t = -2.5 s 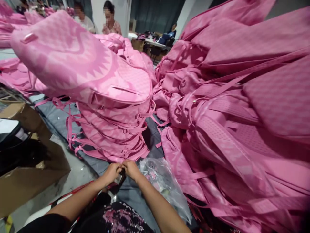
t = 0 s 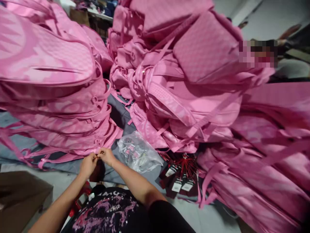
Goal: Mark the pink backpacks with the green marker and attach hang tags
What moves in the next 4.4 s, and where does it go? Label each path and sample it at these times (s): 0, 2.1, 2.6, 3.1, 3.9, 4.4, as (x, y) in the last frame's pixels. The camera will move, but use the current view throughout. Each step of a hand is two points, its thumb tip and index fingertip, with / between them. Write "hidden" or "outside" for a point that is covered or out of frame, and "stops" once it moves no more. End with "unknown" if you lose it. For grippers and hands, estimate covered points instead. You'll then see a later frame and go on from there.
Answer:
black and red hang tag: hidden hidden hidden (172, 173) (93, 171) (92, 163)
left hand: (98, 158)/(98, 160) (186, 164)/(182, 162) (190, 160)/(186, 158) (174, 156)/(172, 156) (91, 155)/(95, 150) (96, 149)/(98, 146)
right hand: (96, 153)/(97, 154) (192, 168)/(189, 171) unknown

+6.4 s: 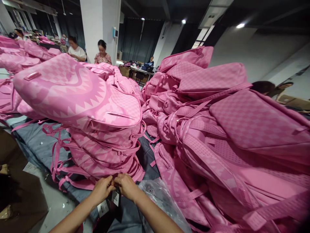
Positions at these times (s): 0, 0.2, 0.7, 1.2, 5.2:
black and red hang tag: (115, 199) (117, 198) (116, 199) (117, 199) (124, 199)
left hand: (112, 187)/(112, 188) (112, 187)/(113, 189) (112, 187)/(112, 190) (114, 186)/(111, 189) outside
right hand: (116, 186)/(114, 187) (115, 186)/(115, 188) (116, 185)/(115, 188) (116, 184)/(114, 184) outside

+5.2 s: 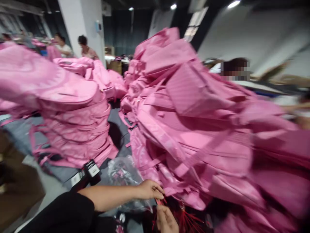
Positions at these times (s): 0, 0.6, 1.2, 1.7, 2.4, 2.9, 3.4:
black and red hang tag: (159, 206) (63, 159) (80, 140) (75, 146) (72, 141) (71, 145) (72, 149)
left hand: (162, 198)/(162, 196) (66, 148)/(69, 149) (78, 135)/(82, 137) (73, 141)/(79, 136) (78, 133)/(83, 132) (80, 135)/(83, 137) (78, 139)/(83, 139)
right hand: (152, 200)/(152, 207) (89, 141)/(92, 139) (88, 135)/(87, 134) (93, 134)/(90, 132) (82, 130)/(82, 132) (83, 133)/(79, 135) (84, 137)/(81, 138)

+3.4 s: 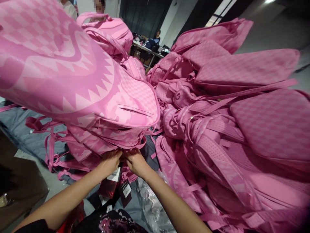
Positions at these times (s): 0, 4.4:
right hand: (127, 159)/(122, 160) (124, 154)/(123, 151)

